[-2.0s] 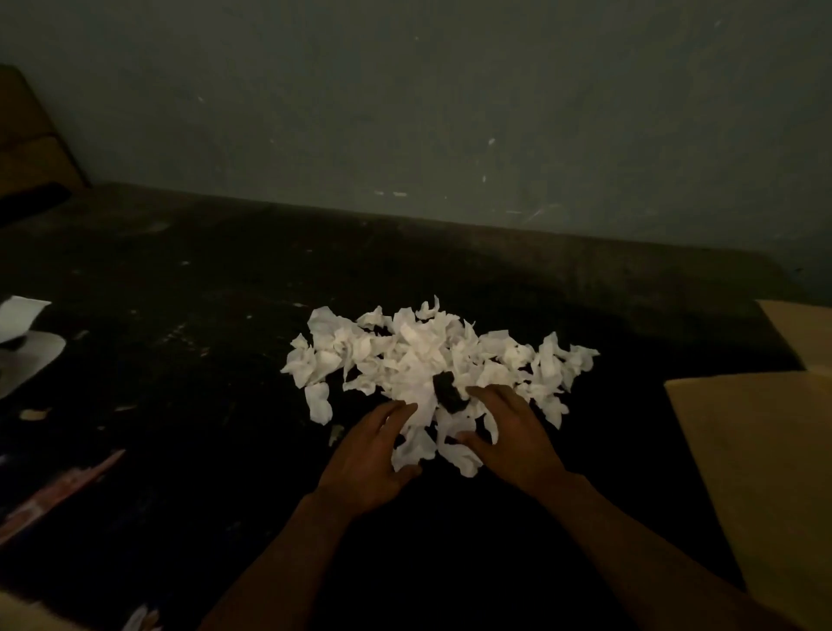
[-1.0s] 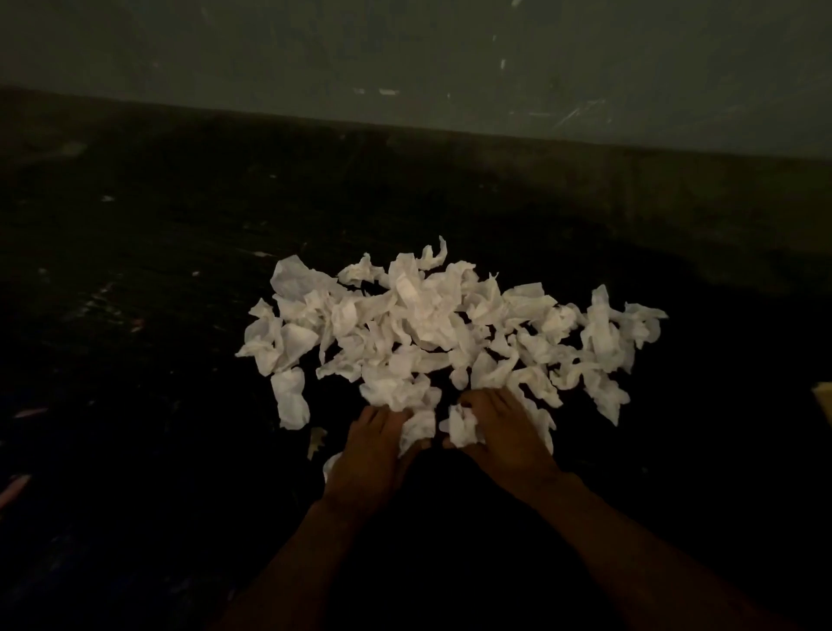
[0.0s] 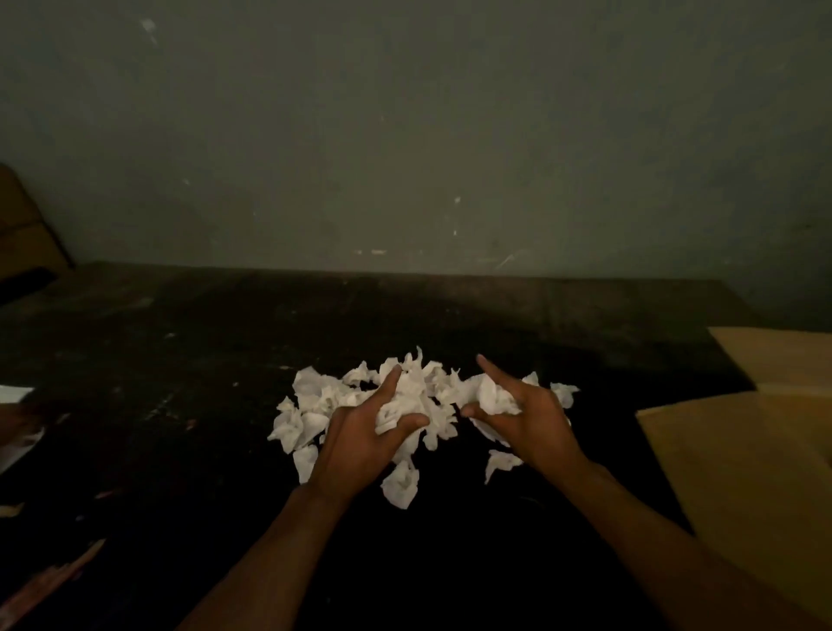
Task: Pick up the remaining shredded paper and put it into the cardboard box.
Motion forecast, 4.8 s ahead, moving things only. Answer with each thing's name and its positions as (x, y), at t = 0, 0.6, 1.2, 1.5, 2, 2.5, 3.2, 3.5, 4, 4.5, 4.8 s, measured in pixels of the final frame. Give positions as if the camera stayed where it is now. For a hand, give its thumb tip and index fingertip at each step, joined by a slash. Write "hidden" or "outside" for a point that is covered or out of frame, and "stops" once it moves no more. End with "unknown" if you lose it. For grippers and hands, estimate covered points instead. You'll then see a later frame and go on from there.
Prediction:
bunch of white shredded paper: (400, 410) (803, 476) outside outside outside hidden hidden hidden hidden hidden hidden
bunch of white shredded paper: (494, 401) outside outside outside outside hidden hidden hidden hidden hidden hidden
bunch of white shredded paper: hidden hidden hidden hidden hidden hidden (487, 408) (487, 408) (503, 415) (504, 420) (497, 401)
bunch of white shredded paper: hidden hidden hidden hidden hidden hidden (535, 412) (535, 412) (528, 415) (542, 429) (550, 394)
left hand: (425, 413)/(398, 360) outside/(796, 376) outside outside outside outside (522, 436)/(511, 399) (498, 453)/(479, 380) (506, 450)/(508, 385) (489, 434)/(493, 406) (485, 411)/(483, 403)
right hand: (462, 414)/(479, 354) outside outside outside outside outside (558, 407)/(569, 376) (506, 432)/(542, 376) (513, 433)/(516, 381) (523, 433)/(536, 432) (526, 404)/(534, 399)

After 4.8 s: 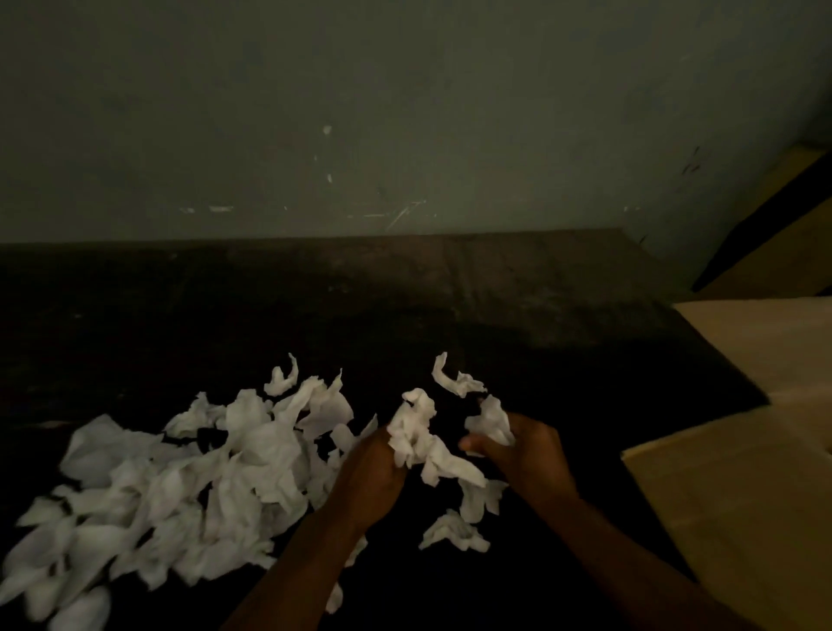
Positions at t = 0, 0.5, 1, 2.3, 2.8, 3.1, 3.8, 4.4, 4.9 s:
bunch of white shredded paper: (415, 432) (658, 358) outside hidden hidden hidden hidden hidden hidden
bunch of white shredded paper: (490, 423) outside outside hidden hidden hidden hidden hidden hidden
bunch of white shredded paper: hidden hidden hidden (295, 583) (295, 583) (333, 570) (337, 566) (370, 392) (354, 396)
bunch of white shredded paper: (468, 518) (468, 518) (468, 518) (468, 518) (468, 518) (458, 526) (462, 481) (469, 393) (442, 377)
left hand: (400, 456)/(395, 440) (727, 412)/(703, 258) outside outside outside/(424, 574) (380, 609)/(342, 535) (358, 560)/(351, 566) (374, 387)/(379, 391) (355, 383)/(348, 381)
right hand: (461, 446)/(471, 435) (814, 400)/(803, 350) outside outside (565, 612)/(554, 502) (425, 563)/(434, 499) (432, 521)/(422, 493) (467, 400)/(455, 360) (433, 377)/(437, 359)

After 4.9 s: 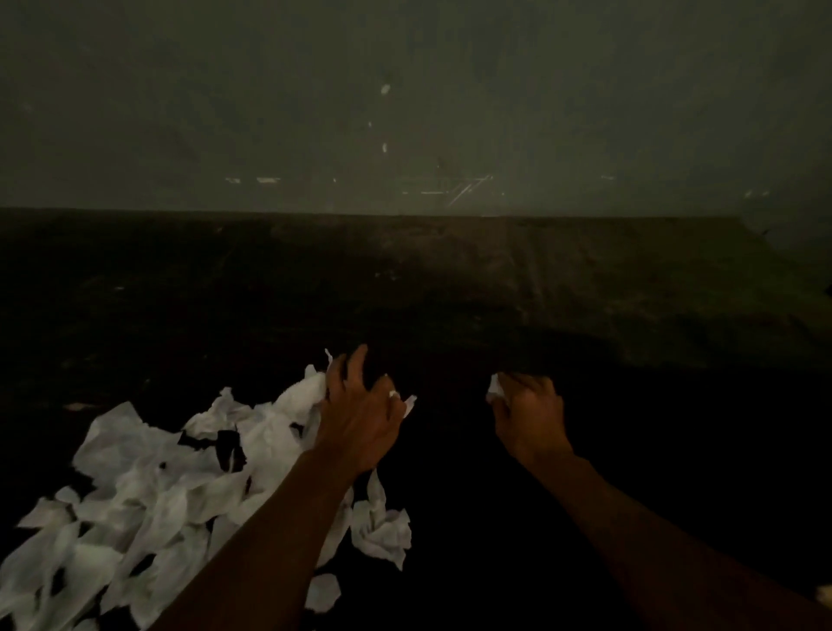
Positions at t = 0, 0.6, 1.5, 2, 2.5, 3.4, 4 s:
bunch of white shredded paper: (395, 402) (391, 427) outside outside hidden hidden hidden
bunch of white shredded paper: (499, 389) (504, 445) outside outside hidden hidden hidden
left hand: (397, 395)/(389, 389) (403, 422)/(406, 410) unknown
right hand: (492, 394)/(498, 372) (485, 451)/(488, 422) unknown

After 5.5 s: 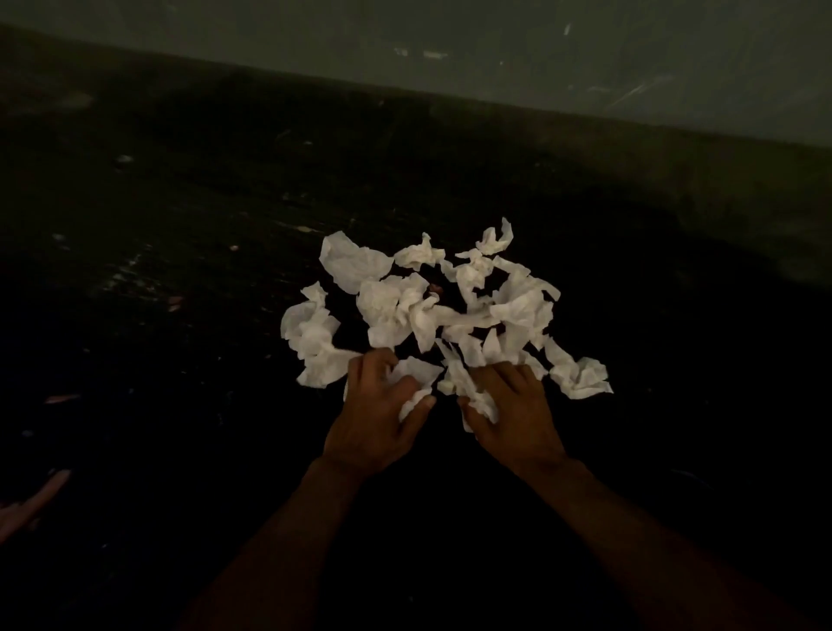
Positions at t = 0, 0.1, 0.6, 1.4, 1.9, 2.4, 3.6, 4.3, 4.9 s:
bunch of white shredded paper: (408, 384) (410, 385) (420, 405) outside outside outside hidden hidden hidden
bunch of white shredded paper: (474, 388) (470, 389) (494, 406) outside outside outside hidden hidden hidden
bunch of white shredded paper: (313, 338) (313, 338) (313, 338) (313, 338) (313, 338) (313, 338) (313, 338) (332, 340) (334, 343)
left hand: (428, 395)/(415, 390) (426, 391)/(414, 390) (442, 400)/(425, 356) outside unknown
right hand: (464, 398)/(470, 369) (458, 404)/(472, 384) (466, 427)/(491, 367) outside outside outside outside (376, 332)/(378, 288) (351, 310)/(346, 261)

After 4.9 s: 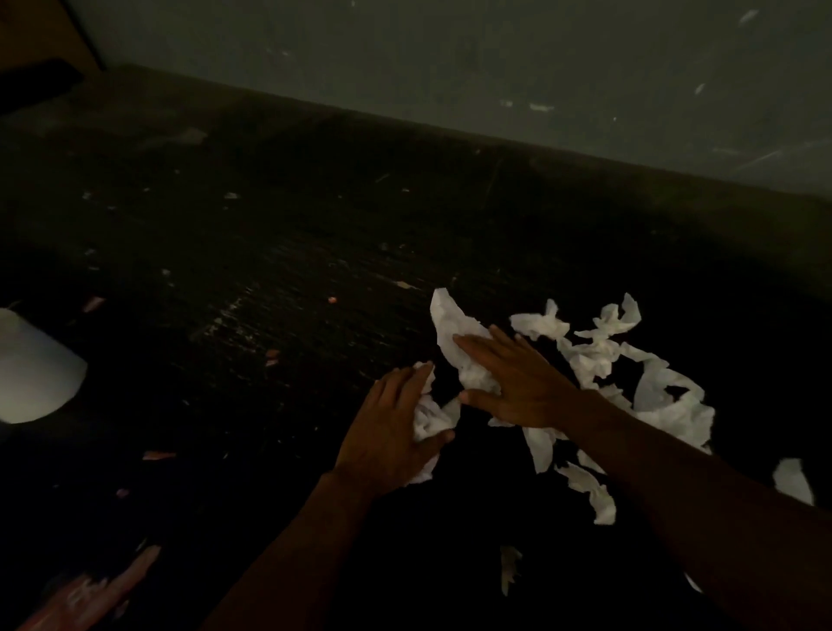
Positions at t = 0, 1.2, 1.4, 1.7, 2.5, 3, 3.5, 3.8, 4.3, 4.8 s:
bunch of white shredded paper: (430, 419) (607, 488) (620, 503) (627, 528) outside hidden hidden hidden hidden hidden
bunch of white shredded paper: (468, 349) (706, 480) (692, 526) (685, 552) outside hidden hidden hidden hidden hidden
left hand: (456, 430)/(432, 361) (582, 496)/(602, 439) (602, 533)/(628, 477) (652, 581)/(630, 496) outside/(738, 536) unknown
right hand: (460, 391)/(455, 332) (696, 484)/(728, 517) (672, 532)/(692, 536) (669, 570)/(697, 520) outside unknown

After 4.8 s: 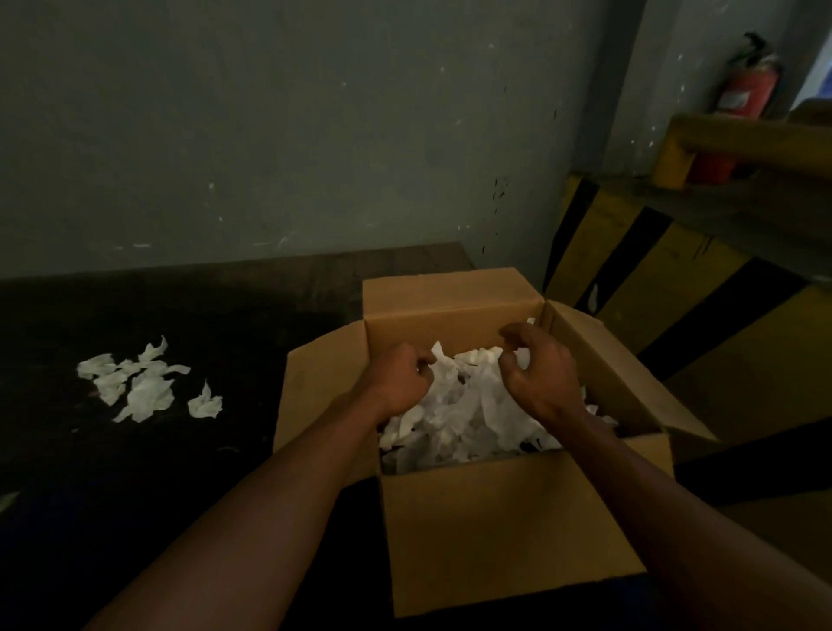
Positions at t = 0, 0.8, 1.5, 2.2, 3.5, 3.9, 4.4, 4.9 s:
bunch of white shredded paper: (108, 376) (108, 376) (108, 376) (115, 381) (93, 396) (66, 378) (145, 324) (414, 356)
bunch of white shredded paper: (150, 393) (150, 393) (149, 389) (166, 371) (165, 381) (147, 359) (251, 305) (508, 354)
left hand: (426, 365)/(435, 353) (71, 393)/(95, 367) (101, 378)/(92, 346) (111, 391)/(112, 370) (101, 382)/(106, 375) (70, 368)/(86, 338) (144, 312)/(159, 271) (438, 349)/(421, 317)
right hand: (503, 351)/(500, 331) (150, 372)/(162, 353) (98, 391)/(152, 362) (137, 382)/(141, 369) (130, 383)/(148, 365) (93, 364)/(124, 329) (187, 313)/(228, 272) (464, 360)/(494, 337)

